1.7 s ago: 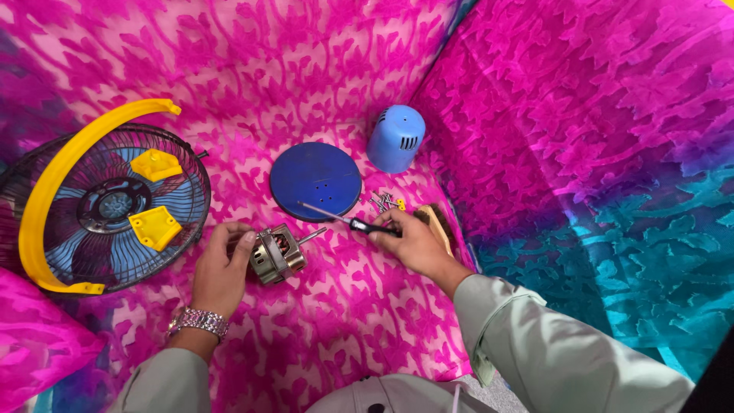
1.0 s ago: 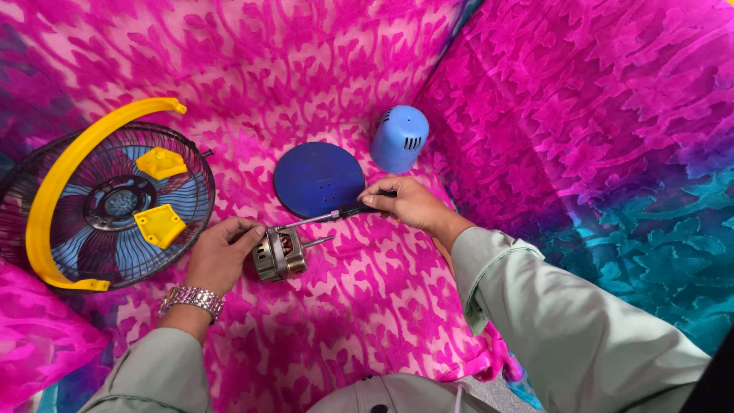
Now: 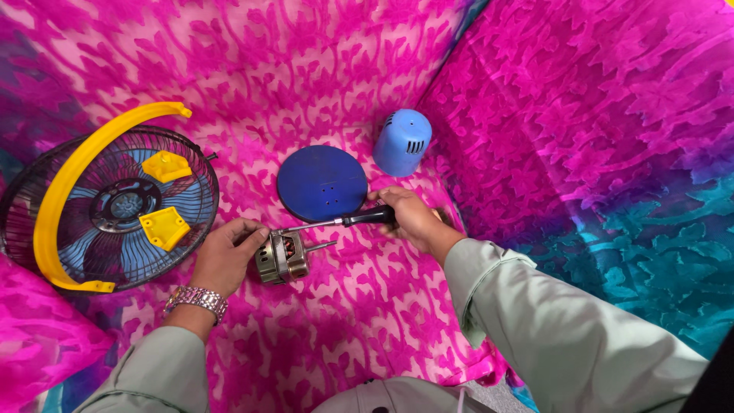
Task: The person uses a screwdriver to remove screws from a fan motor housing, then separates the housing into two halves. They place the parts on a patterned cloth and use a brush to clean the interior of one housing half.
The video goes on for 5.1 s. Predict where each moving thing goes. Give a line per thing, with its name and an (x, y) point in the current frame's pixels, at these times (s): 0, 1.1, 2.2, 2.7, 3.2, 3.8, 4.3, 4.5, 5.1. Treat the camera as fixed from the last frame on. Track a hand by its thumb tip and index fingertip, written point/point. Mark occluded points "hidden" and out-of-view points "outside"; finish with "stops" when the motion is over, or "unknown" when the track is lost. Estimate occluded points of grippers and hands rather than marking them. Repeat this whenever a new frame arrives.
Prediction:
right hand: (385, 196)/(372, 200) (385, 188)/(372, 193) (384, 189)/(369, 193) (388, 188)/(371, 192) (386, 184)/(376, 193) (384, 192)/(371, 195) (383, 189)/(371, 189) (383, 193)/(373, 170) (382, 201)/(371, 181)

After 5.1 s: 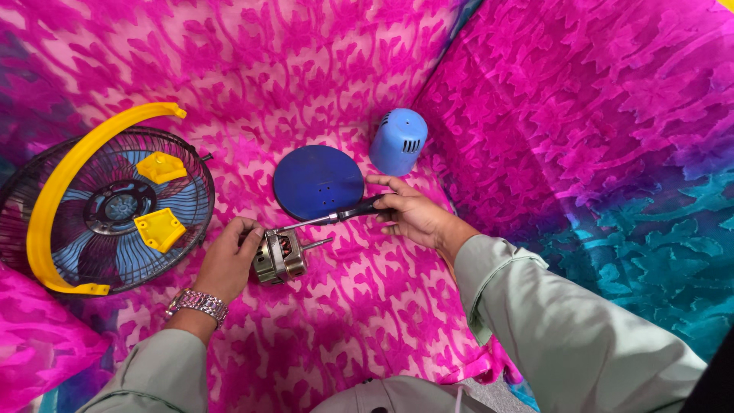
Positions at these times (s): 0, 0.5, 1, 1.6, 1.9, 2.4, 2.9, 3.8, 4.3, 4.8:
right hand: (378, 200)/(367, 180) (381, 202)/(367, 181) (383, 193)/(378, 170) (385, 208)/(375, 188) (382, 207)/(369, 205) (383, 193)/(368, 195) (380, 201)/(371, 193) (378, 199)/(372, 180) (382, 193)/(367, 194) (384, 200)/(370, 205)

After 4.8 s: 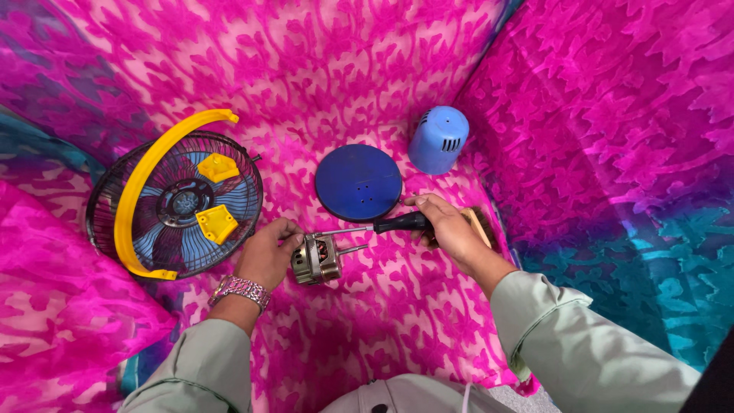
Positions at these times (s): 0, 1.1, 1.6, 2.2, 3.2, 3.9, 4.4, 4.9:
right hand: (422, 201)/(407, 206) (415, 203)/(405, 186) (416, 205)/(404, 182) (418, 191)/(407, 185) (415, 192)/(406, 178) (413, 185)/(403, 187) stops

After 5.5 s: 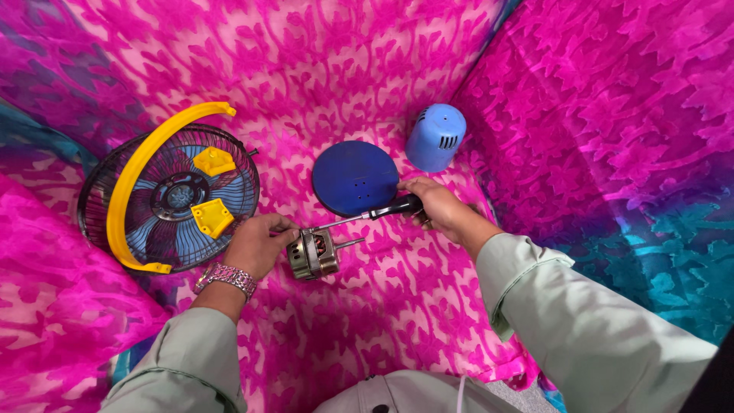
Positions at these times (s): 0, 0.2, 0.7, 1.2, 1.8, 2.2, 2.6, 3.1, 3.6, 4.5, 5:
right hand: (411, 186)/(397, 188) (410, 188)/(400, 182) (409, 189)/(400, 192) (412, 185)/(401, 189) (417, 181)/(399, 186) (411, 190)/(401, 165) (413, 185)/(397, 184) (415, 188)/(402, 199) (408, 187)/(404, 190) (413, 192)/(402, 172) (412, 194)/(404, 173)

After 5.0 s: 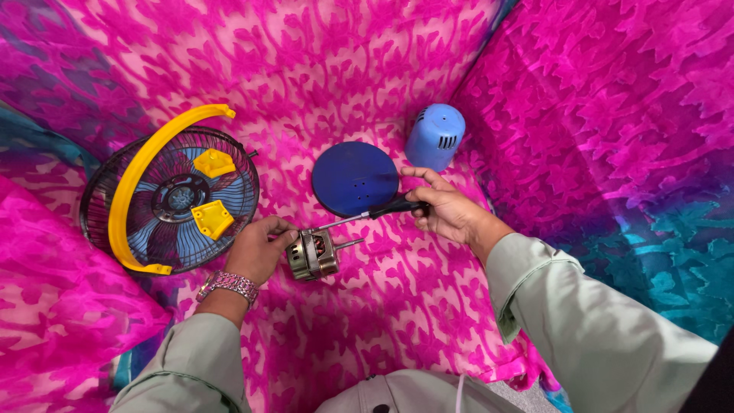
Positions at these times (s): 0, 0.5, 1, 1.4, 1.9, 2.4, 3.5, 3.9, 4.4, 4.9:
right hand: (411, 194)/(402, 174) (407, 190)/(400, 185) (407, 191)/(398, 194) (411, 183)/(399, 187) (410, 186)/(402, 181) (410, 190)/(398, 184) (412, 192)/(400, 180) (412, 186)/(402, 169) (414, 187)/(400, 188) (412, 192)/(400, 193)

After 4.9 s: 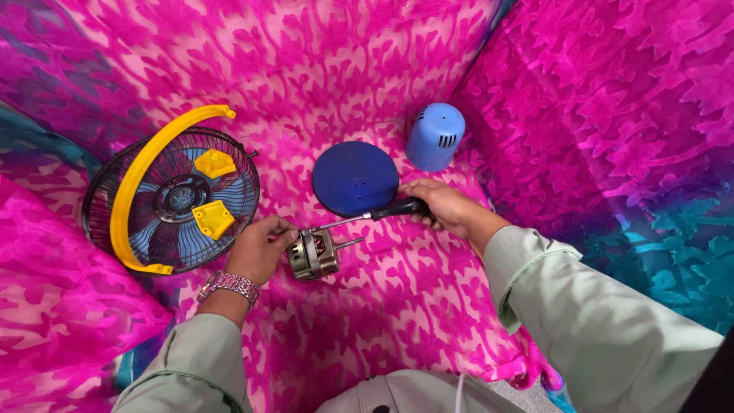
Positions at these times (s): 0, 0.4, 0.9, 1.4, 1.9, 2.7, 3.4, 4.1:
right hand: (411, 191)/(399, 193) (412, 189)/(400, 193) (413, 187)/(401, 188) (410, 186)/(404, 187) (407, 188)/(400, 175) (411, 188)/(398, 192) (412, 188)/(402, 173) (415, 189)/(407, 175)

